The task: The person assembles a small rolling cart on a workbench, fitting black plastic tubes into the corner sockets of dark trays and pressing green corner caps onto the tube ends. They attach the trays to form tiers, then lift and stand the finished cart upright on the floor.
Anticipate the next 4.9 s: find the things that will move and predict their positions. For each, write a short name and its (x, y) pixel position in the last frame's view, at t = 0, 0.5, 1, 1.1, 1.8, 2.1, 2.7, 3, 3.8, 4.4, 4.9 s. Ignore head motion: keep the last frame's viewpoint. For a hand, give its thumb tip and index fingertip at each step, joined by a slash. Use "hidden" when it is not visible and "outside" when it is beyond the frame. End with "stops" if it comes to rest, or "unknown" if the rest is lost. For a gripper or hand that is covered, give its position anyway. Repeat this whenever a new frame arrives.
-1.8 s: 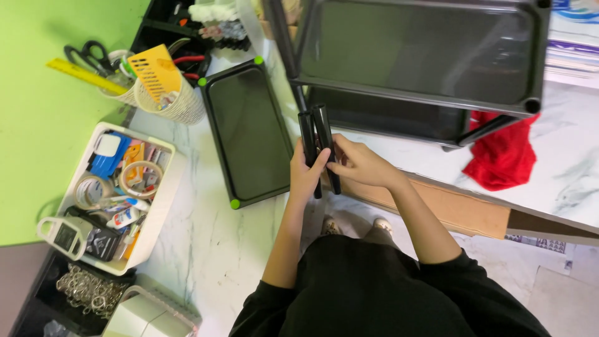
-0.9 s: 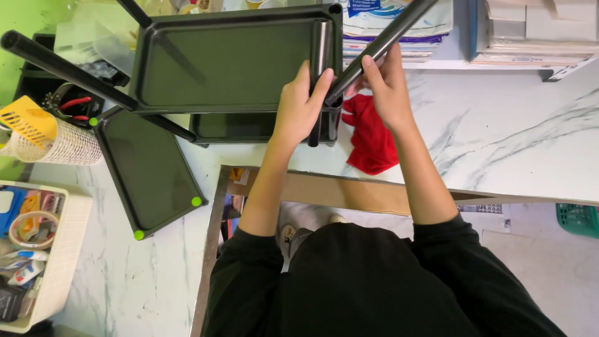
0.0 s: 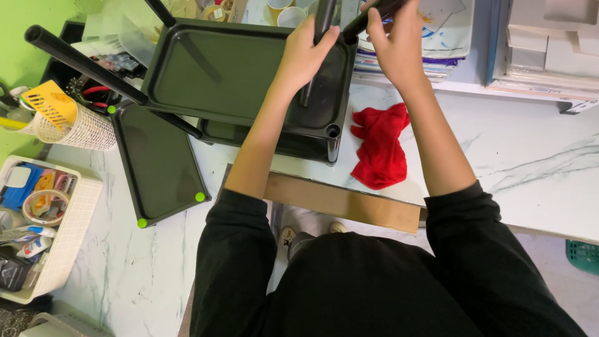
black plastic tube: (374, 14) outside (358, 7) (361, 4) outside outside outside outside (388, 13) stops
black plastic tube: (318, 42) (335, 29) (338, 26) (336, 17) (331, 16) (332, 13) (331, 18) (328, 19) (337, 80) (341, 110) (344, 110)
left hand: (335, 27)/(326, 25) (346, 50)/(333, 20) (339, 45)/(331, 17) (336, 43)/(326, 13) (337, 39)/(324, 14) (333, 41)/(323, 17) (334, 44)/(322, 22) (332, 42)/(319, 21) (344, 80)/(350, 55) (362, 106)/(367, 85) (382, 110)/(375, 106)
right hand: (374, 9)/outside (353, 4)/outside outside outside/(367, 4) outside outside (331, 1)/(344, 13) outside (331, 114)/(319, 79) (329, 137)/(324, 127) (323, 143)/(339, 141)

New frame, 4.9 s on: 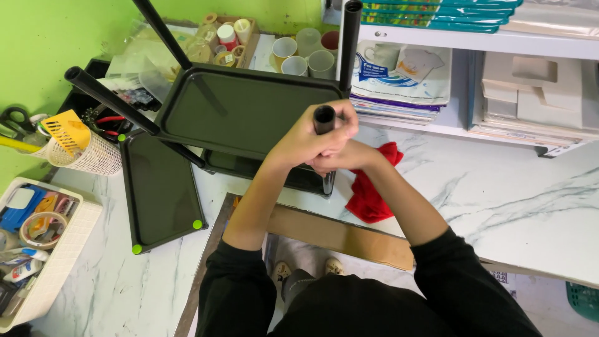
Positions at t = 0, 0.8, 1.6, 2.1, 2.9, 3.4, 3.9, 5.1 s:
black tray with green corner caps: (161, 191) (161, 191) (161, 191) (161, 191) (166, 202) (154, 226) (164, 200) outside
black plastic tube: (325, 133) (326, 122) (258, 98) stops
left hand: (353, 131)/(348, 129) (359, 124)/(346, 129) (323, 173)/(327, 150) (202, 209)/(207, 200) (163, 246)/(164, 240) (135, 239)/(148, 230) (109, 237)/(120, 217) (102, 20)/(133, 12)
right hand: (310, 166)/(324, 165) (317, 175)/(316, 176) (333, 197)/(349, 199) (222, 227)/(214, 206) (203, 221)/(205, 211) (184, 224)/(180, 211) (268, 178)/(245, 145) outside

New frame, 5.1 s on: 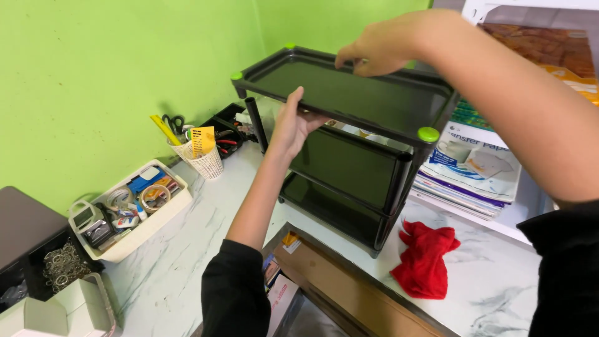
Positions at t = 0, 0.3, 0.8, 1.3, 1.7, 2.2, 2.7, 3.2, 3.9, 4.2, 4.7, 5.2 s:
black tray with green corner caps: (346, 91) (353, 87) (358, 106) (382, 103) (383, 107) (382, 114) (390, 116) (400, 127) (404, 131) (406, 135) (417, 139) (384, 124)
left hand: (299, 89)/(316, 90) (310, 82)/(327, 86) (314, 94)/(331, 100) (288, 100)/(291, 81) (290, 99)/(290, 89) (293, 103)/(292, 94) (293, 122)/(298, 100) (290, 127)/(301, 108) (346, 87)/(341, 80) (352, 89)/(347, 82) (352, 87)/(353, 69) (476, 123)/(480, 108)
right hand: (359, 72)/(340, 66) (332, 54)/(317, 39) (333, 64)/(321, 49) (346, 61)/(336, 52) (345, 66)/(335, 57) (345, 76)/(335, 66) (348, 79)/(336, 69) (357, 92)/(345, 76) (364, 81)/(361, 77) (364, 89)/(356, 78) (402, 97)/(380, 79) (475, 120)/(463, 109)

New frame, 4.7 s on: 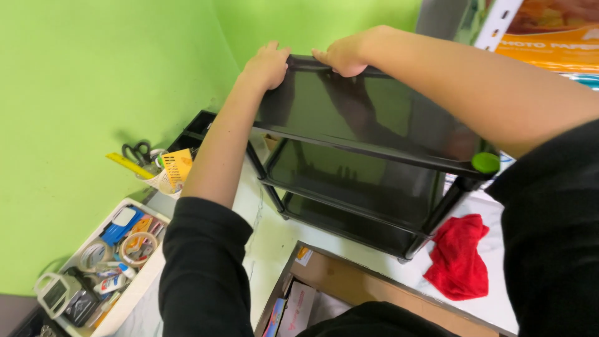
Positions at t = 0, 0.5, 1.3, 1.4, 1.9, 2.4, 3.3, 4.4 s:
black tray with green corner caps: (370, 110) (320, 114) (328, 100) (334, 103) (365, 111) (366, 112) (354, 129) (349, 111)
left hand: (286, 65)/(282, 42) (423, 96)/(426, 73) (431, 129)/(436, 110) (439, 130)/(440, 110) (418, 177)/(418, 147) (410, 180)/(413, 152) (422, 211)/(405, 167) (431, 173)/(420, 143)
right hand: (342, 67)/(314, 50) (423, 86)/(409, 73) (433, 90)/(429, 62) (435, 97)/(439, 64) (411, 148)/(400, 136) (409, 170)/(408, 139) (390, 205)/(413, 165) (442, 131)/(451, 95)

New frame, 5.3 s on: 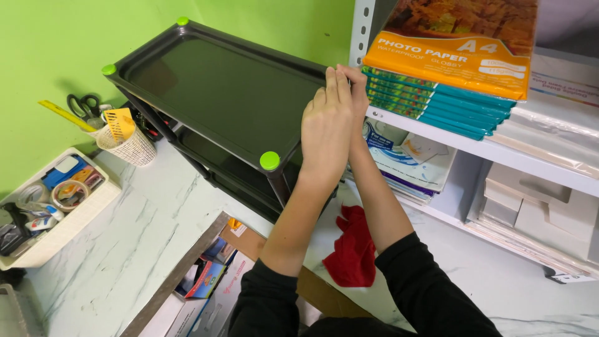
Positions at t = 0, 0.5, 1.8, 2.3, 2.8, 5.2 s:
black tray with green corner caps: (234, 86) (219, 101) (228, 101) (279, 104) (296, 123) (229, 109)
black tiered cart frame: (234, 168) (234, 168) (234, 168) (234, 168) (234, 168) (258, 176)
black plastic tube: (280, 190) (280, 190) (280, 190) (280, 190) hidden (333, 220)
left hand: (338, 107)/(333, 68) (337, 124)/(325, 92) (168, 94)/(162, 83) (166, 69)/(184, 64) (238, 54)/(245, 50) unknown
right hand: (330, 80)/(344, 71) (335, 114)/(337, 91) (155, 100)/(141, 77) (152, 77)/(167, 67) (235, 56)/(243, 57) (361, 161)/(379, 152)

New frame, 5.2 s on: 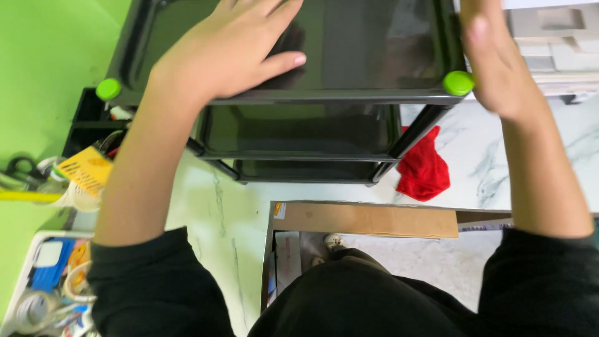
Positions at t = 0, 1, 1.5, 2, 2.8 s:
black tray with green corner caps: (299, 42) (232, 99) (111, 196) (27, 290) outside
black tiered cart frame: (299, 131) (254, 167) (176, 225) (128, 248) (127, 246)
black plastic tube: (418, 131) (369, 118) (230, 119) (154, 140) (140, 143)
right hand: (451, 36)/(442, 15) (339, 155)/(341, 125) (227, 162)/(211, 140) (168, 164)/(161, 155) (187, 209)/(180, 187)

